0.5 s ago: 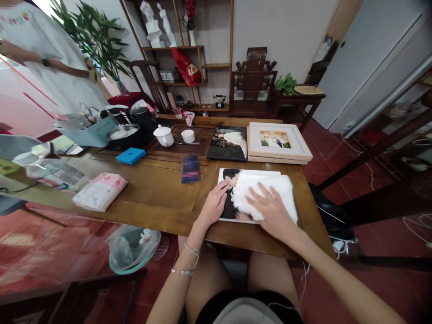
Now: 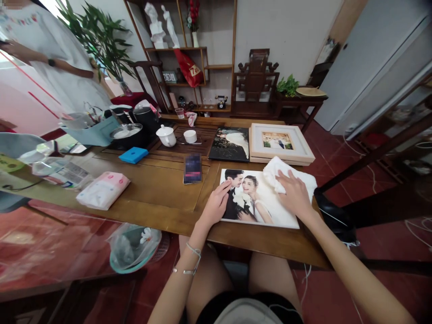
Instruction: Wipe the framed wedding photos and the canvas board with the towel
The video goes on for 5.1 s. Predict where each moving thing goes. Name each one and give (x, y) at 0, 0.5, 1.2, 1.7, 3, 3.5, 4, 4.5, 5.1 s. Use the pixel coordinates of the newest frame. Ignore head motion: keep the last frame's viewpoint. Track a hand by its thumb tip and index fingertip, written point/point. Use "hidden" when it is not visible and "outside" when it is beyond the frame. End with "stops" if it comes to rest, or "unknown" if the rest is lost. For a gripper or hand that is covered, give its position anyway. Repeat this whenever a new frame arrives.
white towel: (290, 181) (258, 208) (279, 217) (274, 233) (259, 189) (267, 179) (253, 172) (282, 209) (272, 175)
right hand: (282, 192)/(272, 178) (268, 230)/(243, 211) (284, 238)/(259, 214) (282, 258)/(252, 230) (253, 206)/(239, 192) (255, 189)/(250, 177) (250, 186)/(241, 173) (290, 233)/(262, 208) (271, 189)/(257, 176)

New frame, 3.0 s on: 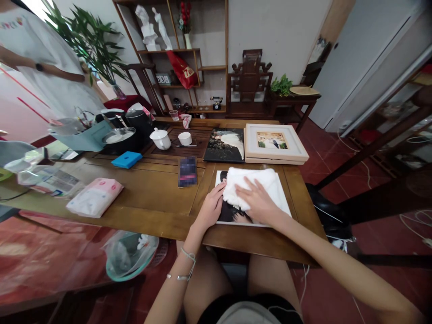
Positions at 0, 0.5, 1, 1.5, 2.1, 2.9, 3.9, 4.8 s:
white towel: (254, 190) (262, 179) (248, 173) (277, 209) (266, 175) (259, 176) (249, 228) (269, 178)
right hand: (249, 207)/(235, 193) (250, 190)/(245, 178) (245, 187)/(236, 174) (285, 234)/(257, 210) (266, 189)/(252, 176) (255, 189)/(245, 175) (244, 250)/(226, 228) (265, 190)/(254, 178)

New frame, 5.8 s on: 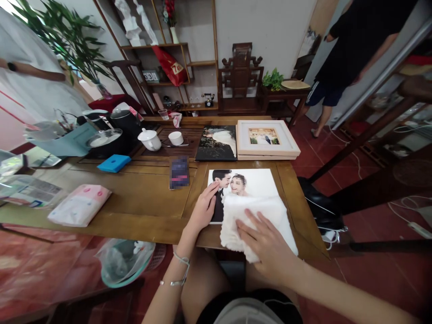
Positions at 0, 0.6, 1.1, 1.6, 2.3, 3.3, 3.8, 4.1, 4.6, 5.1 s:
white towel: (257, 227) (247, 201) (270, 188) (244, 218) (249, 213) (259, 193) (267, 180) (264, 175) (268, 200) (270, 197)
right hand: (258, 252)/(233, 228) (240, 223)/(228, 201) (269, 205)/(252, 191) (239, 240)/(221, 217) (247, 235)/(226, 213) (258, 205)/(245, 188) (269, 196)/(250, 185) (264, 189)/(248, 175) (281, 219)/(254, 207) (271, 219)/(247, 199)

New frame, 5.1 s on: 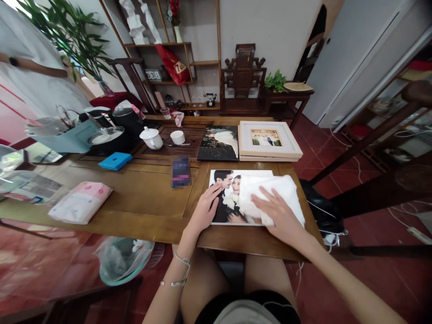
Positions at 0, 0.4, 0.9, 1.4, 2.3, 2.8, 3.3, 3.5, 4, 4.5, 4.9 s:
white towel: (271, 199) (262, 192) (270, 221) (258, 178) (251, 190) (259, 186) (270, 229) (267, 202) (226, 174) (271, 188) (262, 188)
right hand: (271, 222)/(248, 200) (272, 211)/(248, 199) (269, 244)/(244, 221) (249, 192)/(240, 181) (238, 209)/(228, 191) (255, 201)/(241, 187) (276, 253)/(244, 229) (278, 225)/(248, 207) (222, 187)/(211, 176) (265, 206)/(249, 189) (263, 206)/(244, 190)

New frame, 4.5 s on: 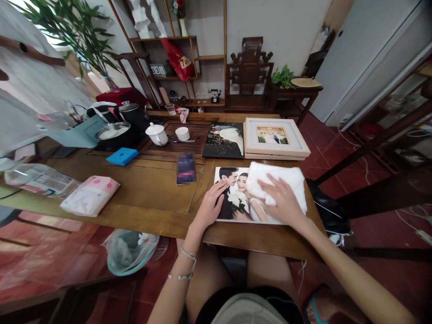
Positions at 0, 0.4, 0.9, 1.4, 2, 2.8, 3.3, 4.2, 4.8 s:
white towel: (277, 186) (268, 186) (254, 215) (274, 182) (277, 176) (263, 188) (243, 173) (258, 179) (258, 192)
right hand: (271, 204)/(255, 187) (268, 204)/(249, 187) (255, 240)/(231, 218) (264, 198)/(253, 182) (264, 191)/(258, 171) (254, 203)/(242, 185) (236, 188)/(226, 175) (252, 196)/(239, 180) (253, 210)/(237, 192)

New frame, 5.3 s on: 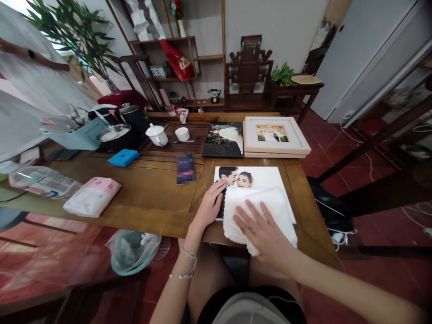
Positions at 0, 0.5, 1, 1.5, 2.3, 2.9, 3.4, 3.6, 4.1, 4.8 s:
white towel: (259, 218) (269, 176) (263, 180) (277, 216) (277, 204) (258, 186) (272, 196) (263, 176) (257, 175) (261, 188)
right hand: (252, 244)/(232, 215) (258, 193)/(248, 176) (260, 197)/(244, 182) (280, 238)/(252, 215) (278, 225)/(254, 206) (245, 203)/(235, 185) (269, 214)/(251, 196) (255, 190)/(243, 179) (255, 189)/(241, 179) (260, 210)/(241, 194)

